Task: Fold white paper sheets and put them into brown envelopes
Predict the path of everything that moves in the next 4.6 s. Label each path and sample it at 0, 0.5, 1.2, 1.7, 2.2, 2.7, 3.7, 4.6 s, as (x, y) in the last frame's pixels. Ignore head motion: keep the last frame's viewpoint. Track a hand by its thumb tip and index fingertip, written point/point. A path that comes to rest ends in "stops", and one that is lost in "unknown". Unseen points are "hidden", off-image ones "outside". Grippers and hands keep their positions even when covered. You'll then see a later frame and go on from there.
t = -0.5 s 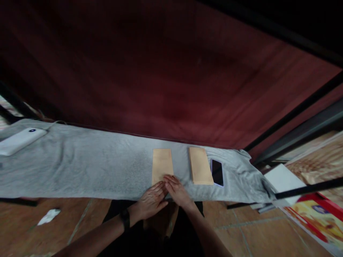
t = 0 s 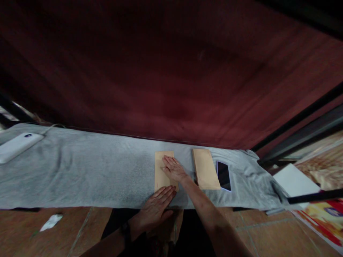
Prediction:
brown envelope: (166, 171) (166, 171) (166, 173) (166, 170) (160, 163) (162, 173) (163, 170) (168, 172)
left hand: (171, 212)/(177, 194) (171, 212)/(177, 194) (167, 203)/(172, 194) (168, 192)/(173, 185) (156, 180)/(152, 185) (164, 192)/(167, 187) (163, 194)/(168, 182) (163, 183)/(158, 172)
right hand: (164, 169)/(163, 159) (161, 168)/(158, 161) (172, 194)/(167, 186) (180, 178)/(173, 177) (173, 181)/(168, 172) (163, 198)/(161, 186) (170, 192)/(170, 180) (163, 201)/(166, 184)

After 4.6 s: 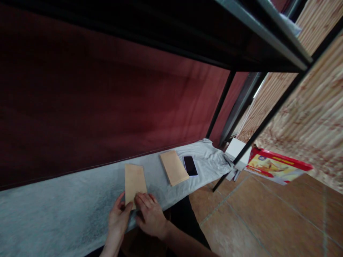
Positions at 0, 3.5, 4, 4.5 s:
smartphone in purple case: (190, 166) hidden (171, 191) (128, 196)
left hand: (132, 199)/(126, 192) (151, 201)/(153, 191) (146, 195)/(155, 188) (118, 194)/(126, 192)

